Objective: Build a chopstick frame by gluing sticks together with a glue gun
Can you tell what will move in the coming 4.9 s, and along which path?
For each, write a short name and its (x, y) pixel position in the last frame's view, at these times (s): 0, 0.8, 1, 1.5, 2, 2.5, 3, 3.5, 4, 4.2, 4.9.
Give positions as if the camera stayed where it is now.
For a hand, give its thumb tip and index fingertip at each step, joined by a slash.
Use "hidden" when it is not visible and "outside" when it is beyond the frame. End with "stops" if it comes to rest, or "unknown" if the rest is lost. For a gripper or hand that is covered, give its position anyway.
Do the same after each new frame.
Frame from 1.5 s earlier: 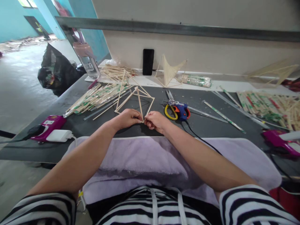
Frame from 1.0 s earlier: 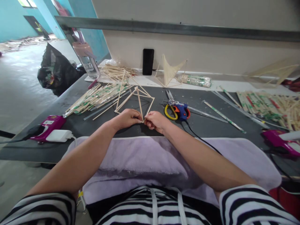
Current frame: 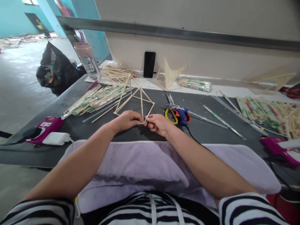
right hand: (146, 120)/(146, 119) (145, 124)/(142, 124) (145, 124)/(141, 126) (147, 123)/(142, 126) (149, 123)/(142, 127) (147, 122)/(141, 123) (150, 116)/(145, 117) (146, 123)/(142, 122) stops

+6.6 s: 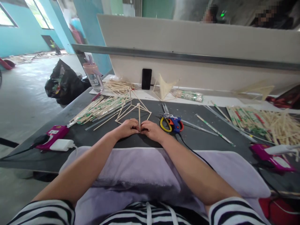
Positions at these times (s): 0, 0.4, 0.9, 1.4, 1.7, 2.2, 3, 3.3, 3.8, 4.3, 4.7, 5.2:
left hand: (139, 131)/(139, 133) (139, 131)/(139, 133) (138, 132)/(139, 131) (137, 132)/(139, 130) (136, 132)/(138, 126) (123, 105)/(122, 105) (120, 111)/(122, 110) (120, 112)/(123, 110) (121, 114)/(123, 115) (120, 125)/(123, 122) (121, 126)/(121, 126) (122, 127)/(121, 126)
right hand: (141, 132)/(140, 133) (140, 132)/(139, 133) (141, 132)/(139, 132) (142, 130)/(139, 130) (140, 130)/(140, 129) (139, 130)/(139, 130) (149, 123)/(146, 122) (149, 121)/(146, 118) (156, 118)/(154, 121) (150, 128)/(148, 126) (149, 128)/(148, 128) (150, 125)/(149, 125)

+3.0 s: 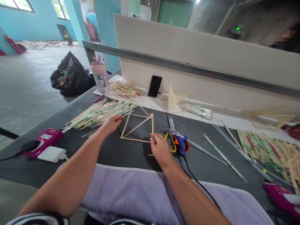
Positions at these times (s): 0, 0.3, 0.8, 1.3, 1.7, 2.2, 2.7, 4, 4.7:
glued chopstick frame: (138, 124) (139, 123) (138, 125) (139, 123) (140, 124) (139, 124) (140, 124) (144, 127) (144, 127)
left hand: (123, 121)/(125, 119) (122, 121)/(126, 119) (124, 125)/(125, 124) (120, 137)/(124, 133) (121, 138)/(121, 137) (122, 139)/(121, 137) (123, 140)/(121, 137) (131, 163)/(143, 148) unknown
right hand: (152, 139)/(149, 136) (153, 137)/(150, 133) (162, 136)/(159, 138) (153, 144)/(151, 142) (152, 143)/(151, 144) (153, 141)/(152, 141) (173, 132)/(171, 132) (147, 212)/(140, 203) (160, 142)/(155, 135)

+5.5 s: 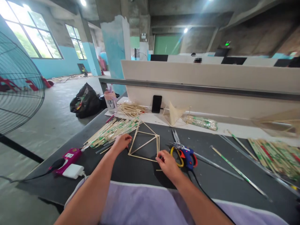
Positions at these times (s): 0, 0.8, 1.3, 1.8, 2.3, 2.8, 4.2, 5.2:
glued chopstick frame: (144, 141) (145, 144) stops
left hand: (130, 141)/(132, 140) (129, 139)/(131, 137) (127, 140)/(129, 135) (128, 140)/(130, 135) (129, 139)/(131, 136) (130, 137)/(131, 135) (129, 140)/(131, 140) (126, 144)/(126, 144)
right hand: (158, 158)/(158, 159) (163, 154)/(162, 156) (162, 155)/(160, 155) (166, 158)/(161, 154) (164, 160)/(162, 162) (163, 160)/(162, 162) (163, 158)/(161, 159) (166, 154)/(164, 149)

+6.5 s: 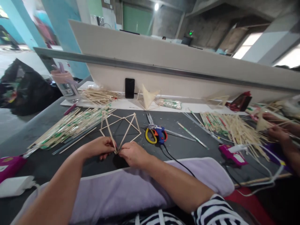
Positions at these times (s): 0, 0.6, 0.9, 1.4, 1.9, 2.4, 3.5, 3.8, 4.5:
left hand: (116, 150)/(114, 149) (112, 150)/(107, 156) (98, 135)/(100, 134) (94, 124)/(92, 124) (98, 124)/(96, 123) (96, 123)/(95, 123) (93, 118)/(94, 117) (98, 123)/(97, 124) (115, 115)/(116, 113)
right hand: (121, 156)/(119, 157) (119, 159)/(126, 159) (123, 156)/(122, 159) (123, 157)/(126, 160) (122, 160)/(126, 162) (124, 159)/(119, 160) (128, 157)/(117, 155) (126, 156)/(117, 154) (132, 145)/(127, 137)

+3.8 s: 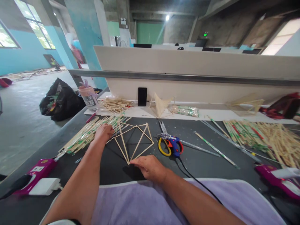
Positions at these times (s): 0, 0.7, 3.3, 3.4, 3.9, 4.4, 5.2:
wooden chopstick: hidden (131, 122) (163, 153) (161, 153) (151, 156) (148, 143) (127, 136)
wooden chopstick: hidden (132, 122) (164, 153) (162, 153) (153, 156) (166, 139) (162, 150)
left hand: (113, 130)/(112, 132) (129, 125)/(129, 123) (134, 219)/(143, 217) (143, 189)/(150, 185) (153, 167)/(150, 170) (148, 154)/(147, 158) (133, 144)/(131, 142)
right hand: (138, 167)/(129, 164) (144, 157)/(140, 148) (167, 136)/(159, 145) (165, 138)/(157, 147) (148, 156)/(147, 155) (160, 141)/(156, 141) (162, 156)/(159, 157)

